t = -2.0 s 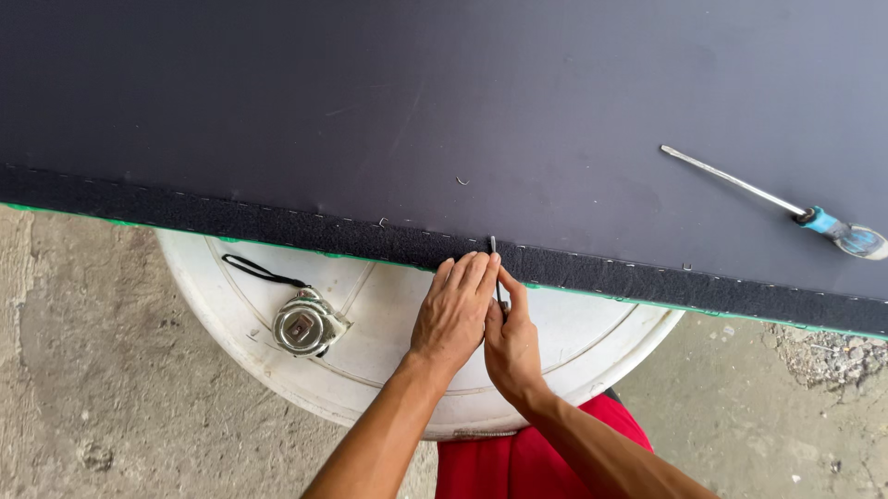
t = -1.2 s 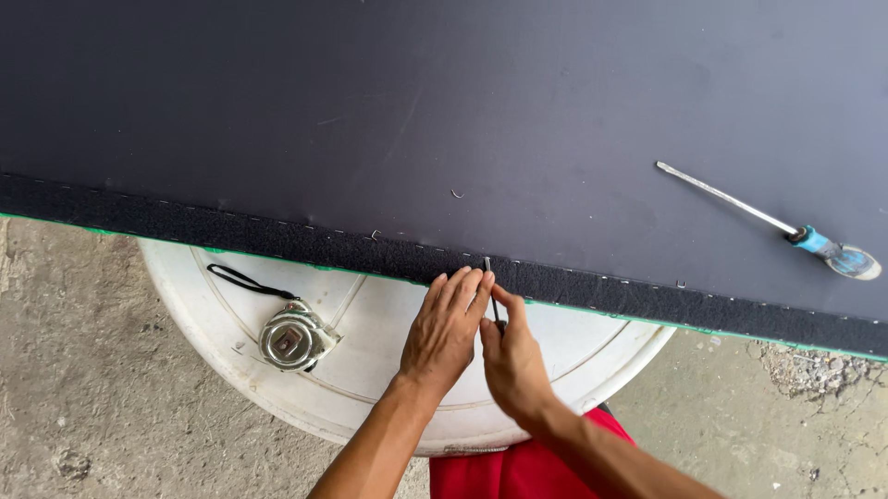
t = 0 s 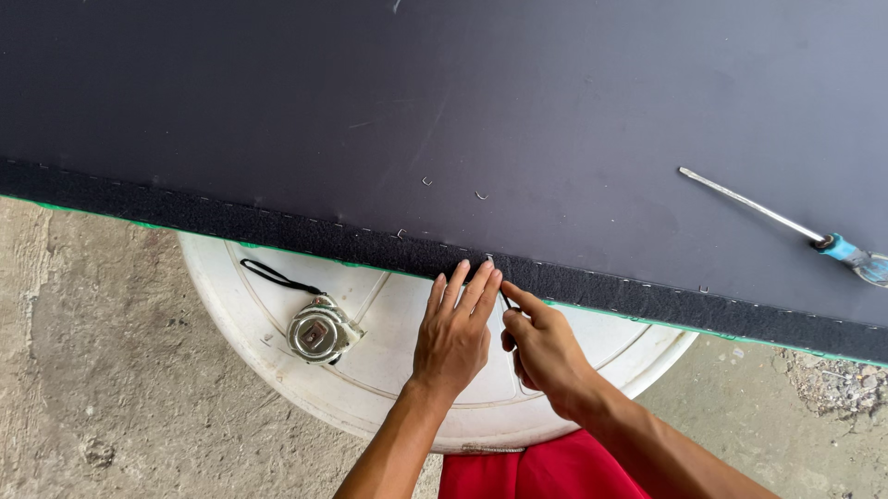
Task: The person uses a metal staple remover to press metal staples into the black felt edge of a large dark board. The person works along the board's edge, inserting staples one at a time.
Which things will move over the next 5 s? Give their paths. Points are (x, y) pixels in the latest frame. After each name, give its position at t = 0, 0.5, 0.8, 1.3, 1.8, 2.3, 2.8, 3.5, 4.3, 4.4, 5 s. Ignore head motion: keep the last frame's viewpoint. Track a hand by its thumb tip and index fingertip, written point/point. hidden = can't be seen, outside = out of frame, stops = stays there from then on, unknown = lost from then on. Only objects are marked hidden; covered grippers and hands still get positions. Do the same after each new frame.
black-handled metal staple remover: (508, 304) (506, 293) (498, 301) (512, 303) (500, 300) (503, 298) (499, 301) (480, 294) (479, 306) (478, 294) (481, 286)
left hand: (477, 316)/(495, 269) (480, 314)/(493, 262) (474, 303)/(489, 262) (474, 306)/(492, 263) (483, 295)/(490, 250) (472, 308)/(494, 261) (484, 307)/(492, 264) (464, 312)/(466, 256) (459, 305)/(467, 260) (461, 304)/(468, 261) (453, 301)/(467, 251)
right hand: (510, 312)/(505, 283) (499, 296)/(498, 279) (488, 304)/(489, 278) (509, 294)/(498, 281) (493, 300)/(497, 271) (502, 305)/(501, 287) (495, 316)/(501, 284) (476, 304)/(474, 275) (470, 305)/(470, 282) (466, 304)/(469, 279) (476, 285)/(475, 272)

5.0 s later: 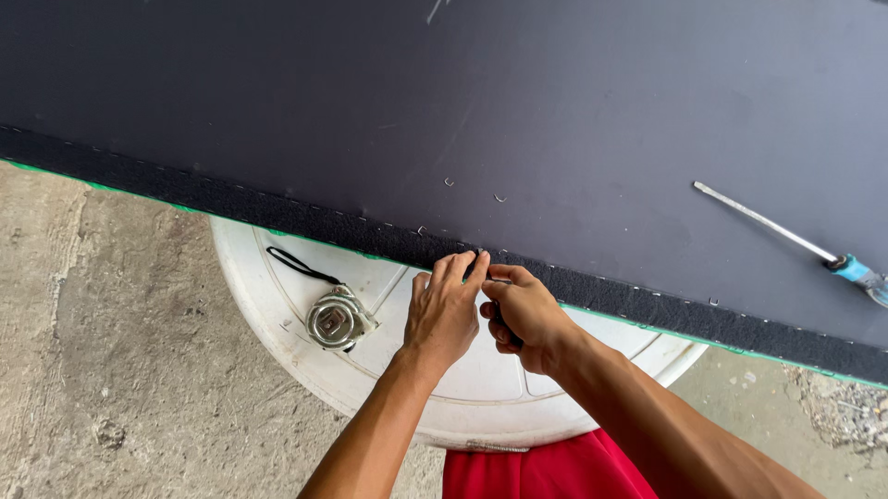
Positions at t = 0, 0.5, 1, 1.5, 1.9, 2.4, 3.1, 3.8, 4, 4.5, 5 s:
black-handled metal staple remover: (494, 288) (492, 281) (481, 289) (486, 281) (490, 274) (483, 281) (488, 279) (487, 279) (482, 280) (475, 295) (485, 278)
left hand: (466, 301)/(482, 254) (471, 290)/(481, 244) (456, 292)/(461, 251) (458, 298)/(466, 252) (460, 303)/(472, 251) (460, 307)/(464, 254) (458, 296)/(468, 253) (456, 297)/(466, 251) (457, 296)/(465, 252) (454, 296)/(462, 259) (455, 297)/(469, 252)
right hand: (489, 286)/(489, 274) (483, 289)/(490, 260) (488, 308)/(485, 283) (492, 285)/(483, 268) (495, 276)/(490, 265) (483, 286)/(482, 270) (492, 282)/(488, 268) (489, 276)/(483, 263) (483, 286)/(480, 266) (468, 298)/(469, 272) (486, 270)/(478, 263)

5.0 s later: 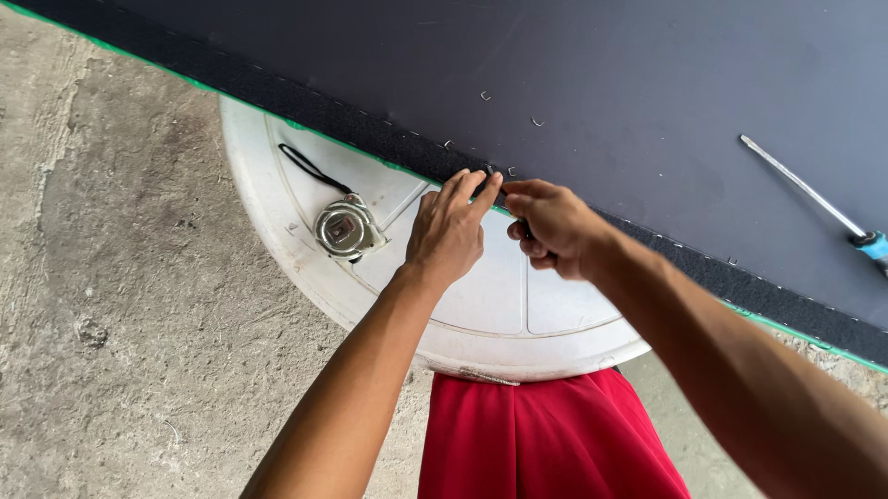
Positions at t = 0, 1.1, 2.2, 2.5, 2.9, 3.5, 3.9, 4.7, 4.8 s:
black-handled metal staple remover: (509, 201) (504, 200) (497, 209) (505, 202) (528, 198) (538, 178) (527, 170) (512, 187) (510, 190)
left hand: (471, 221)/(494, 174) (468, 221)/(494, 174) (478, 217)/(488, 174) (477, 211)/(484, 169) (448, 187)/(444, 163) (466, 182)/(468, 136) (454, 223)/(447, 232) (452, 193)/(447, 189) (445, 150)/(438, 143)
right hand: (513, 190)/(503, 186) (507, 199)/(501, 193) (490, 221)/(496, 191) (497, 218)/(506, 186) (527, 227)/(530, 202) (533, 198)/(538, 178) (521, 188)/(527, 170) (512, 213)/(517, 185) (511, 214)/(515, 189)

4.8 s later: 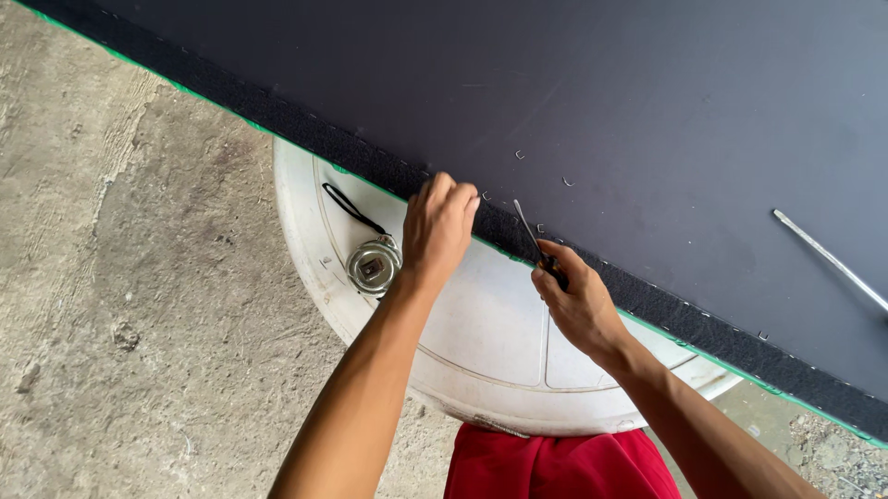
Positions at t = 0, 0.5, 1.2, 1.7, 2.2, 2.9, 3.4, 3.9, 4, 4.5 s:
black-handled metal staple remover: (537, 247) (578, 255) (545, 262) (499, 235) (499, 233) (479, 245) (482, 245) (484, 245) (486, 244) (476, 245)
left hand: (477, 204)/(471, 197) (489, 194)/(482, 190) (459, 186)/(432, 149) (470, 225)/(419, 225) (488, 204)/(449, 209) (483, 206)/(449, 213) (479, 202)/(446, 204) (482, 207)/(449, 212) (480, 203)/(446, 210) (480, 206)/(450, 216)
right hand: (537, 271)/(542, 245) (576, 277)/(579, 254) (539, 288)/(546, 257) (500, 249)/(500, 226) (500, 244)/(497, 221) (477, 256)/(486, 221) (475, 253)/(482, 224) (478, 255)/(488, 223) (480, 251)/(489, 222) (468, 256)/(483, 221)

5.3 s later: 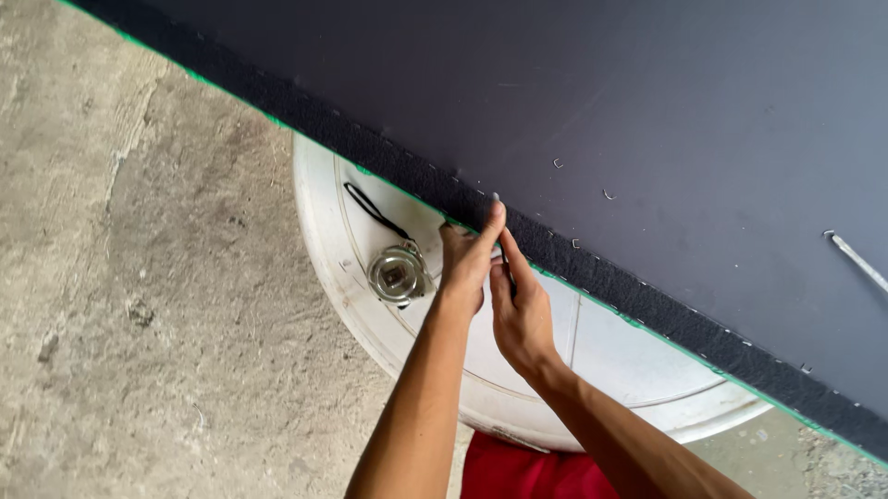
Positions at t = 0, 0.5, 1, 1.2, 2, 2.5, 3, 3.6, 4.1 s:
black-handled metal staple remover: (504, 255) (481, 242) (475, 240) (477, 234) (475, 245) (461, 242) (469, 230) (441, 235) (445, 225)
left hand: (498, 208)/(481, 211) (484, 207)/(481, 204) (485, 203)/(484, 220) (485, 203)/(483, 223) (483, 203)/(482, 216) (486, 199)/(485, 213) (480, 194)/(482, 221) (455, 199)/(450, 218) (461, 194)/(465, 217)
right hand: (496, 269)/(506, 228) (479, 245)/(485, 218) (470, 243)/(484, 226) (473, 239)/(485, 224) (468, 251)/(483, 230) (455, 244)/(484, 212) (456, 234)/(482, 210) (437, 246)/(456, 219) (438, 228)/(456, 211)

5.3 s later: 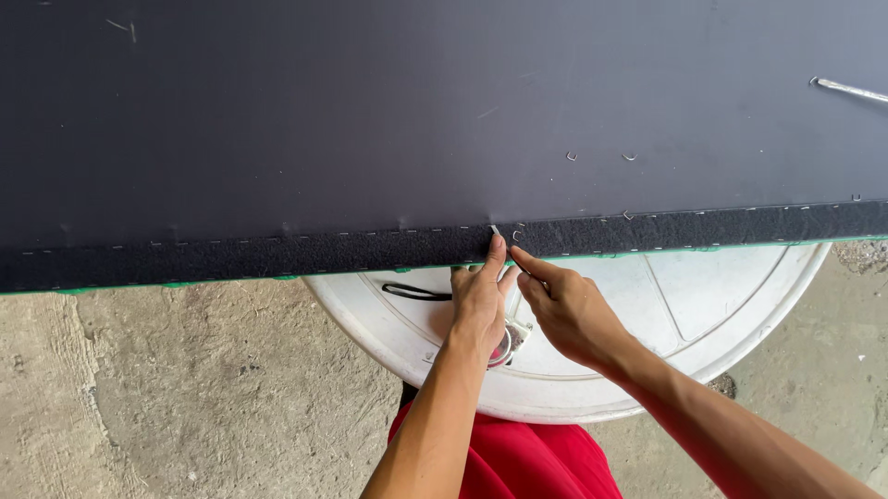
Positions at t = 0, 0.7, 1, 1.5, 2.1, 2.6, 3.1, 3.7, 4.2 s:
black-handled metal staple remover: (522, 268) (527, 274) (531, 297) (536, 299) (532, 304) (529, 287) (528, 304) (526, 288) (523, 307)
left hand: (500, 241)/(488, 242) (471, 238)/(489, 246) (485, 264)/(495, 265) (481, 273)/(505, 288) (514, 324)/(517, 277) (505, 316)/(514, 269) (499, 319)/(508, 273) (506, 320)/(509, 274) (497, 313)/(508, 270)
right hand: (525, 276)/(519, 247) (527, 284)/(521, 253) (533, 307)/(529, 272) (537, 313)/(534, 281) (539, 317)/(526, 282) (535, 294)/(517, 277) (526, 321)/(521, 278) (528, 292)/(511, 268) (521, 313)/(520, 269)

